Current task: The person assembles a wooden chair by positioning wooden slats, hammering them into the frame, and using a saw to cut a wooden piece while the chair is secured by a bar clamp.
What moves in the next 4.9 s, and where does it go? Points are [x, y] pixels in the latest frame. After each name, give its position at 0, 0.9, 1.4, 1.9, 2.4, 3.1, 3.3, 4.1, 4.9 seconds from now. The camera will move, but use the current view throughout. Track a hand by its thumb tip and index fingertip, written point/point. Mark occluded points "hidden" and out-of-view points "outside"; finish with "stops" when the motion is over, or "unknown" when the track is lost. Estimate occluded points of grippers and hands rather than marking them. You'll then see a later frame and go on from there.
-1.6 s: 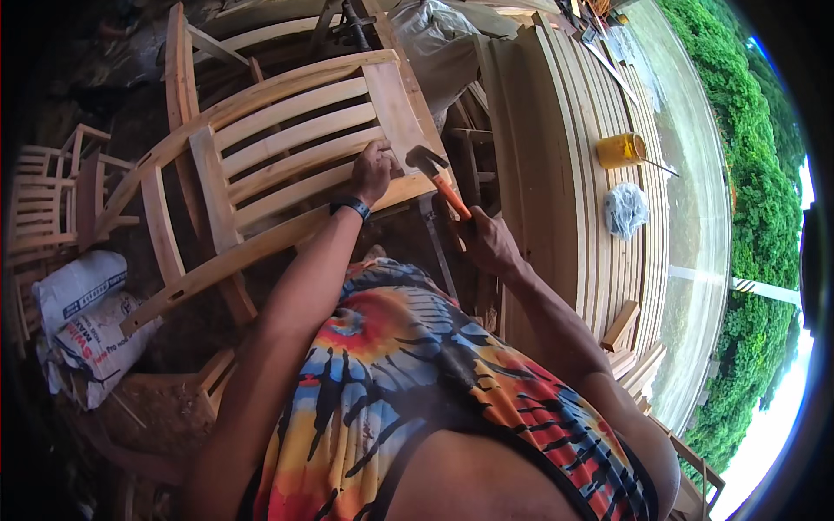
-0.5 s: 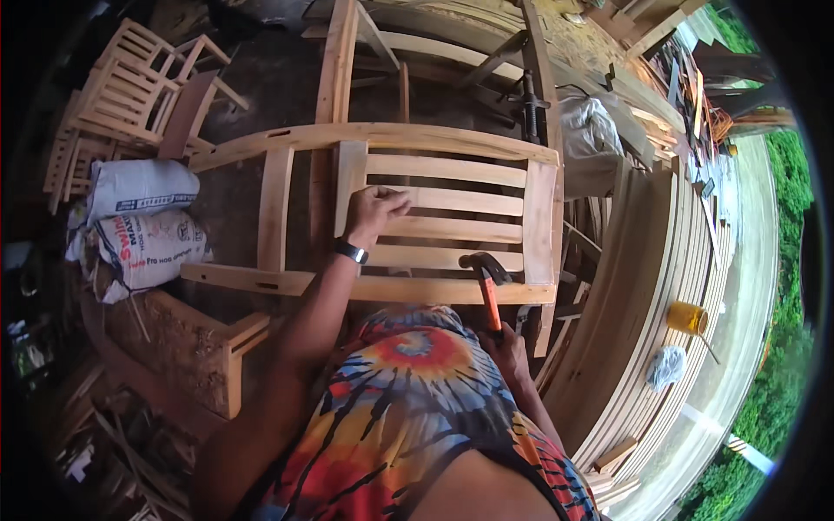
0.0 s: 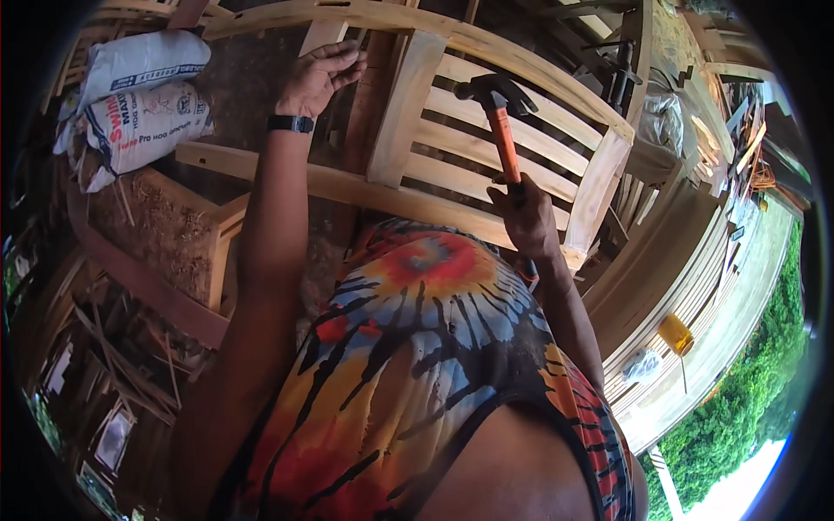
claw hammer with orange and black handle: [503, 137] [637, 327] [589, 382] [579, 385] stops
slatted wooden chair back frame: [450, 130] [450, 130] [458, 121] [454, 117] [458, 115] [466, 120] [478, 119] [469, 117] [490, 113]
long black metal bar clamp: [622, 76] [622, 76] [622, 76] [622, 76] [622, 76] [516, 267] [527, 274] [512, 263] [513, 260]
left hand: [347, 51]/[358, 46] [451, 112]/[457, 111] [452, 196]/[450, 189] [445, 226]/[453, 189] [443, 217]/[445, 195] [436, 221]/[435, 195] [437, 223]/[436, 197] [433, 214]/[432, 198] [486, 173]/[488, 150]
right hand: [492, 193]/[502, 184] [594, 334]/[608, 332] [567, 381]/[577, 382] [495, 319]/[501, 314] [488, 319]/[492, 321] [495, 352]/[493, 344] [500, 367]/[499, 360] [489, 342]/[489, 335] [504, 321]/[500, 310]

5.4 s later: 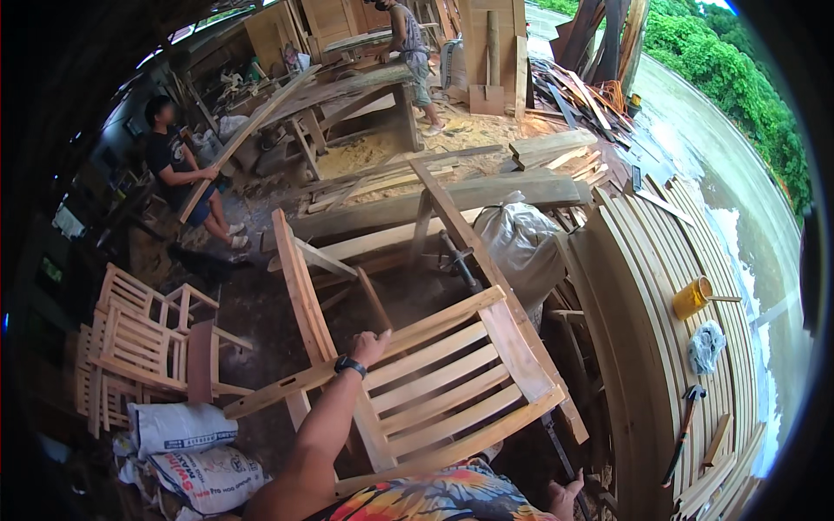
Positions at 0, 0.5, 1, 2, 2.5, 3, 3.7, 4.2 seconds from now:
slatted wooden chair back frame: [407, 393] [406, 394] [409, 400] [405, 424] [421, 410] [431, 398] [405, 387] [422, 399]
long black metal bar clamp: [554, 436] [554, 437] [553, 441] [626, 426] [636, 415] [647, 360] [642, 331] [651, 313]
left hand: [391, 332]/[374, 337] [398, 330]/[376, 341] [394, 334]/[370, 346] [395, 367]/[384, 379] [401, 374]/[404, 392] [432, 398]/[431, 417] [436, 350]/[409, 359] [416, 416]/[375, 388]
right hand: [585, 467]/[574, 463] [583, 469]/[577, 463] [582, 473]/[579, 471] [662, 497]/[661, 480] unknown

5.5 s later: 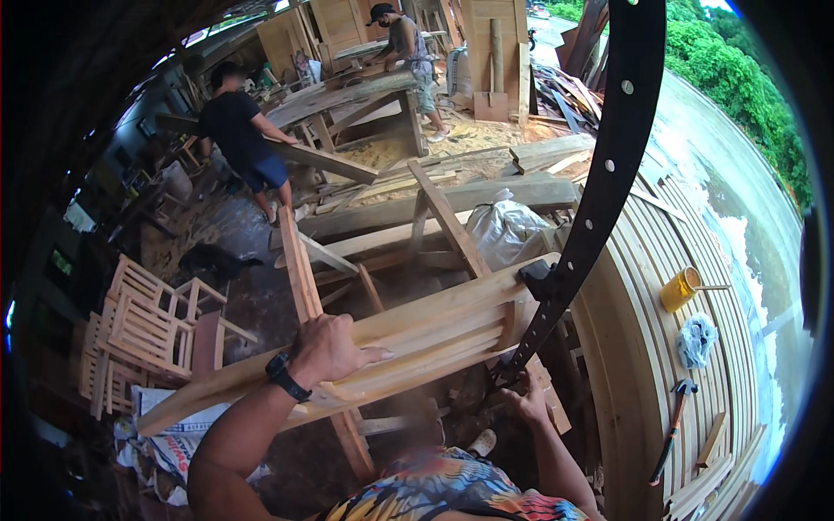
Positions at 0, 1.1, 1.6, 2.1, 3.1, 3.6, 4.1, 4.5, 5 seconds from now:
slatted wooden chair back frame: [384, 358] [385, 346] [399, 342] [402, 342] [400, 345] [397, 345] [388, 357] [349, 353] [349, 355]
long black metal bar clamp: [580, 254] [620, 278] [629, 291] [632, 305] [633, 298] [631, 302] [626, 328] [567, 256] [480, 244]
left hand: [387, 356]/[345, 338] [386, 366]/[348, 346] [385, 367]/[351, 349] [386, 374]/[354, 354] [386, 374]/[355, 353] [383, 375]/[355, 355] [364, 388]/[339, 368] [336, 365]/[324, 350] [342, 328]/[332, 328]
right hand: [506, 389]/[520, 367] [509, 356]/[514, 358] [511, 360]/[511, 357] [516, 358]/[515, 358] [513, 362]/[514, 359] [514, 360]/[515, 359] [507, 363]/[508, 360] [494, 367]/[496, 368] [495, 381]/[501, 385]

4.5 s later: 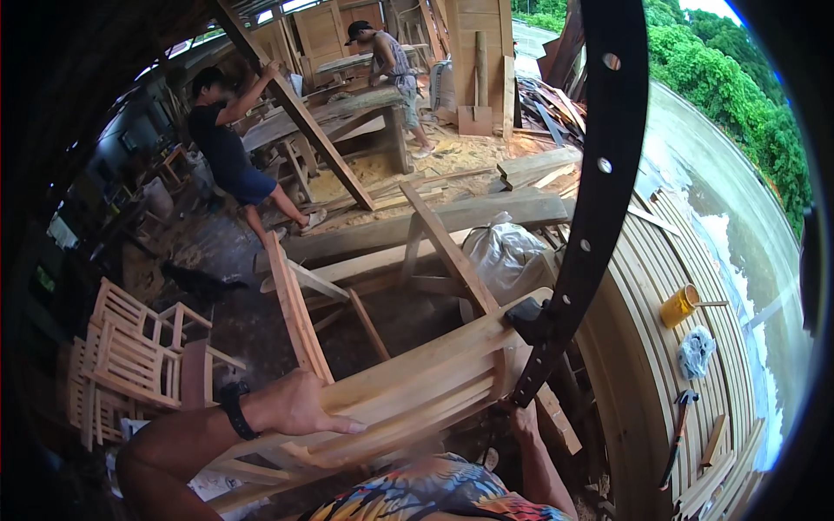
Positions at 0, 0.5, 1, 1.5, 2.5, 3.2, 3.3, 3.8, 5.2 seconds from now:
slatted wooden chair back frame: [371, 414] [365, 409] [390, 411] [382, 405] [369, 399] [402, 417] [408, 419] [409, 415] [397, 409]
long black metal bar clamp: [573, 287] [484, 276] [459, 295] [457, 280] [444, 263] [464, 301] [460, 299] [469, 298] [495, 330]
left hand: [362, 432]/[341, 410] [353, 379]/[339, 376] [363, 351]/[352, 366] [375, 352]/[363, 368] [362, 348]/[348, 365] [378, 357]/[368, 375] [380, 357]/[371, 376] [390, 356]/[381, 373] [507, 453]/[497, 438]
right hand: [505, 401]/[506, 401] [506, 413]/[511, 416] [509, 405]/[513, 411] [507, 409]/[512, 411] [500, 392]/[508, 396] [522, 406]/[529, 411] [519, 407]/[525, 411] [525, 401]/[532, 405] [591, 460]/[592, 452]

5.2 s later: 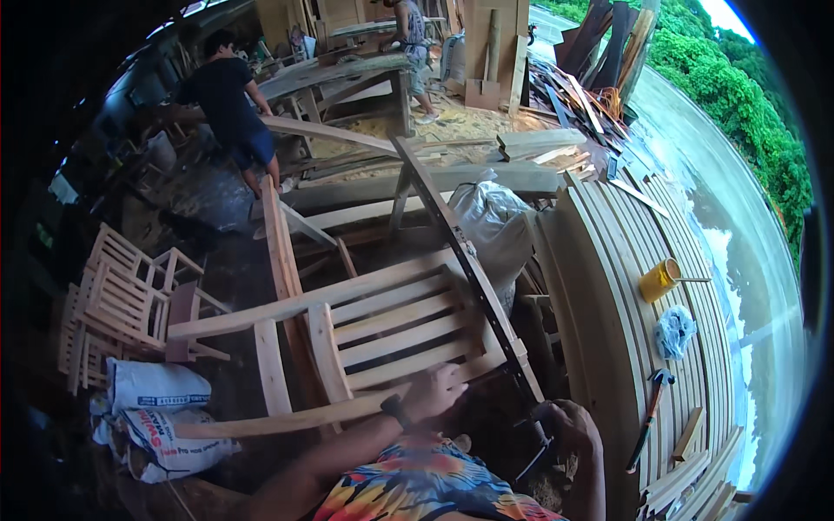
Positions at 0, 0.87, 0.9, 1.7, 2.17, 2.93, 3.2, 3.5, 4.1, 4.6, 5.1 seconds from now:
long black metal bar clamp: [467, 267] [474, 284] [477, 282] [479, 285] [462, 280] [477, 293] [480, 286] [476, 285] [460, 273] [473, 278] [467, 278]
left hand: [469, 388]/[461, 373] [512, 473]/[497, 467] [514, 474]/[498, 468] [539, 451]/[520, 457] [539, 427]/[531, 445] [505, 474]/[487, 478] [522, 454]/[504, 463] [520, 451]/[504, 463] [497, 458]/[483, 462] [507, 455]/[497, 447] [511, 448]/[503, 450]
right hand: [554, 409]/[557, 405] [539, 437]/[548, 430] [538, 438]/[547, 431] [544, 449]/[544, 429] [542, 435]/[543, 432] [539, 455]/[535, 445] [522, 439]/[523, 446] [525, 453]/[518, 443] [515, 444]/[523, 442] [533, 450]/[542, 440] [536, 452]/[547, 440]

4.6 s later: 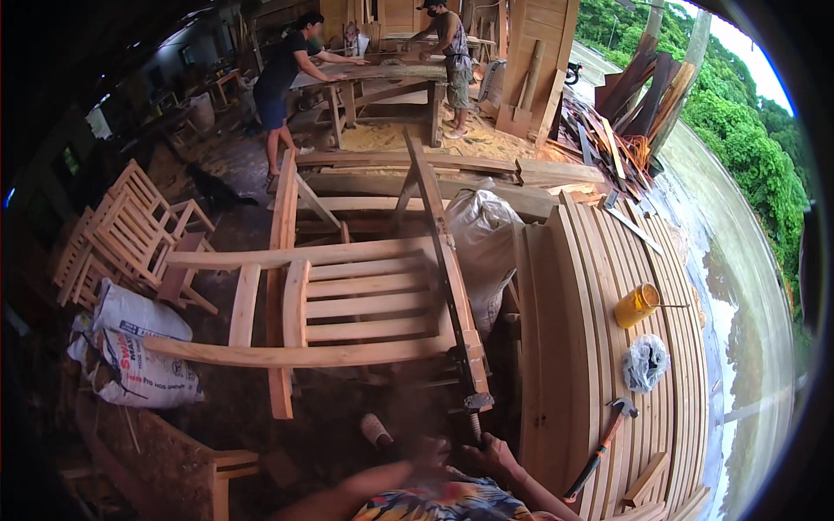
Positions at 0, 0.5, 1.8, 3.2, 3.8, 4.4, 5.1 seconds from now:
left hand: [446, 455]/[438, 446] [452, 450]/[444, 452] [487, 448]/[462, 436] [456, 438]/[457, 446] [483, 441]/[465, 443] [479, 442]/[464, 446] [431, 455]/[421, 456]
right hand: [465, 448]/[478, 443] [469, 452]/[483, 444] [512, 430]/[525, 433] [474, 449]/[478, 444] [463, 446]/[461, 442] [485, 442]/[487, 434] [482, 446]/[484, 436]

